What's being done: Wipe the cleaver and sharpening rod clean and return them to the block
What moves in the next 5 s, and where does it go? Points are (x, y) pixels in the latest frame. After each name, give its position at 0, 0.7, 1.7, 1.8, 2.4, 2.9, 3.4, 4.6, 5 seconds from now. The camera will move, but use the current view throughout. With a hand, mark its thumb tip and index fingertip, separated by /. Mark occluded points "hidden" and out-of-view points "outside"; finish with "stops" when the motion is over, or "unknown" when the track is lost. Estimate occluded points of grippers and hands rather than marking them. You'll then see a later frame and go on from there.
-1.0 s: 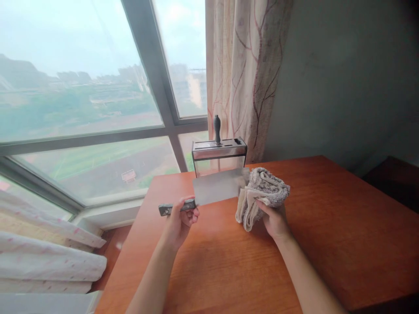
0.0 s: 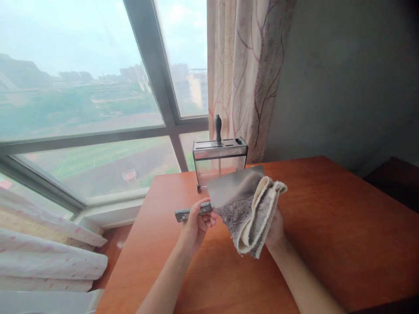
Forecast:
steel cleaver with dark handle: (223, 190) (233, 191) (240, 191) (238, 192) (231, 195) (226, 193) (239, 189) hidden (241, 187)
folded gray and cream cloth: (253, 216) (254, 201) (252, 203) (257, 199) (263, 199) (257, 201) (239, 207) (234, 210) (235, 210)
left hand: (200, 203)/(209, 201) (212, 207)/(221, 205) (220, 210)/(223, 223) (218, 210)/(221, 222) (204, 210)/(211, 210) (199, 204)/(207, 213) (214, 210)/(222, 221) unknown
right hand: (270, 198)/(259, 196) (256, 195)/(254, 190) (257, 197)/(256, 190) (263, 194)/(261, 188) (268, 193)/(264, 187) (263, 195)/(259, 188) (245, 202)/(240, 195) (238, 209)/(235, 201) (234, 211)/(241, 197)

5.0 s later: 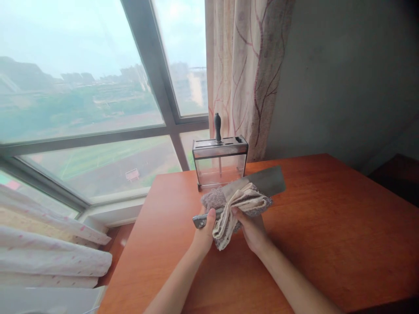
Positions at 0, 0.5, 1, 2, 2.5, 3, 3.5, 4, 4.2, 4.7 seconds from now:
steel cleaver with dark handle: (241, 186) (238, 187) (242, 186) (214, 192) (209, 197) (210, 197) (199, 203) (211, 217) stops
folded gray and cream cloth: (235, 209) (242, 205) (237, 211) (257, 200) (247, 212) (254, 203) (248, 217) (246, 228) (239, 229) (235, 236)
left hand: (215, 209)/(218, 205) (215, 206)/(216, 196) (216, 210)/(218, 203) (179, 195)/(190, 199) (179, 197)/(189, 202) (178, 197)/(188, 202) (166, 188)/(175, 198) (192, 177)/(194, 192) (191, 174)/(194, 188) (200, 174)/(204, 188)
right hand: (233, 210)/(241, 196) (243, 202)/(244, 192) (234, 207)/(237, 195) (256, 195)/(257, 185) (242, 200)/(242, 196) (250, 197)/(250, 188) (250, 198)/(242, 201) (246, 198)/(231, 205) (247, 214)/(233, 208) (228, 226)/(221, 214)

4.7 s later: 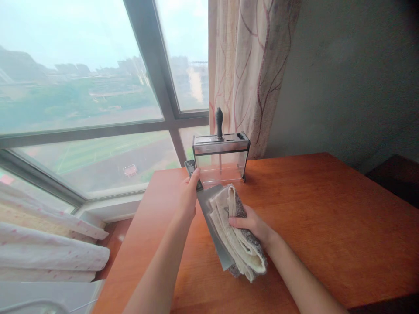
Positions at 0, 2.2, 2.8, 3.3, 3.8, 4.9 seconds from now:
steel cleaver with dark handle: (209, 215) (204, 228) (214, 230) (203, 223) (209, 225) (201, 216)
folded gray and cream cloth: (236, 234) (231, 227) (234, 217) (234, 209) (238, 212) (233, 239)
left hand: (201, 170)/(205, 184) (193, 174)/(195, 188) (194, 176)/(196, 189) (181, 173)/(183, 187) (187, 174)/(189, 188) (183, 173)/(189, 188)
right hand: (230, 223)/(222, 211) (240, 230)/(227, 220) (239, 219)/(227, 199) (250, 218)/(240, 197) (253, 221)/(244, 198) (221, 229)/(217, 213)

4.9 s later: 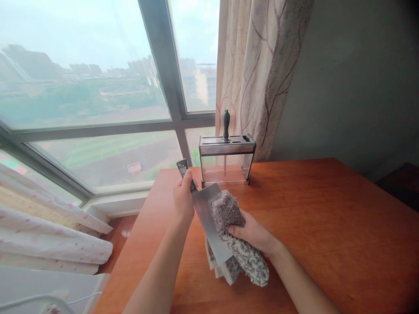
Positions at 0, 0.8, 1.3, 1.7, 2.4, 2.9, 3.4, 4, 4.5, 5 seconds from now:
steel cleaver with dark handle: (206, 215) (220, 233) (211, 221) (217, 233) (206, 221) (226, 241) (217, 233) (211, 223) (222, 238) (203, 213)
folded gray and cream cloth: (237, 239) (242, 237) (243, 247) (244, 245) (245, 255) (245, 236) (240, 240) (239, 246) (241, 239) (234, 249)
left hand: (190, 172)/(195, 187) (214, 182)/(216, 194) (194, 175)/(198, 190) (210, 180)/(212, 195) (191, 173)/(195, 187) (221, 185)/(221, 199) (207, 180)/(209, 195) (198, 177)/(203, 191) (216, 184)/(216, 199) (184, 174)/(190, 187)
right hand: (226, 229)/(222, 213) (231, 218)/(226, 211) (229, 228)/(222, 223) (230, 223)/(224, 217) (230, 238)/(222, 229) (234, 214)/(229, 209) (228, 218)/(223, 212) (225, 224)/(221, 217) (229, 215)/(225, 211) (221, 228)/(217, 219)

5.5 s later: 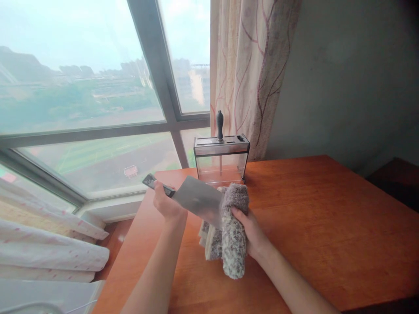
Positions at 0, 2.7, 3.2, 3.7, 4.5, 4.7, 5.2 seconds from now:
steel cleaver with dark handle: (195, 198) (219, 196) (221, 194) (217, 192) (214, 191) (215, 195) (215, 191)
folded gray and cream cloth: (231, 230) hidden hidden (256, 217) (254, 218) (255, 215) (255, 215)
left hand: (158, 183)/(168, 189) (193, 196)/(196, 216) (196, 194)/(203, 210) (190, 194)/(197, 202) (188, 193)/(194, 202) stops

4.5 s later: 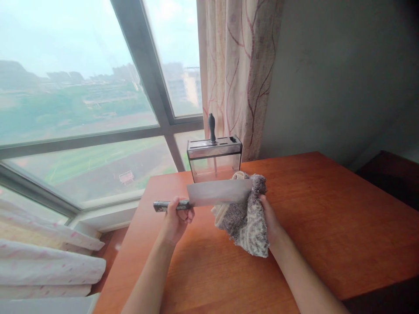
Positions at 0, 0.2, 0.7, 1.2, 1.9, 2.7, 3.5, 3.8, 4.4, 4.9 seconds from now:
steel cleaver with dark handle: (208, 194) (208, 197) (208, 194) (217, 188) (231, 191) (238, 188) (241, 187) (239, 186) (235, 186) (223, 189)
folded gray and cream cloth: (247, 218) (248, 215) (248, 215) (248, 205) (261, 196) (251, 200) (249, 202) (238, 206) (242, 207) (268, 192)
left hand: (181, 197)/(188, 206) (182, 198)/(189, 206) (181, 197)/(188, 207) (194, 199)/(203, 206) (200, 202)/(214, 204) (210, 204)/(216, 203) (216, 209)/(222, 212) (216, 209)/(219, 207) (209, 208)/(215, 211) (191, 200)/(205, 204)
right hand: (256, 192)/(238, 194) (257, 191)/(244, 192) (255, 192)/(246, 192) (261, 197)/(257, 189) (265, 191)/(265, 183) (256, 194)/(254, 189) (254, 196)/(246, 190) (237, 205)/(234, 198) (241, 201)/(243, 193) (279, 187)/(269, 180)

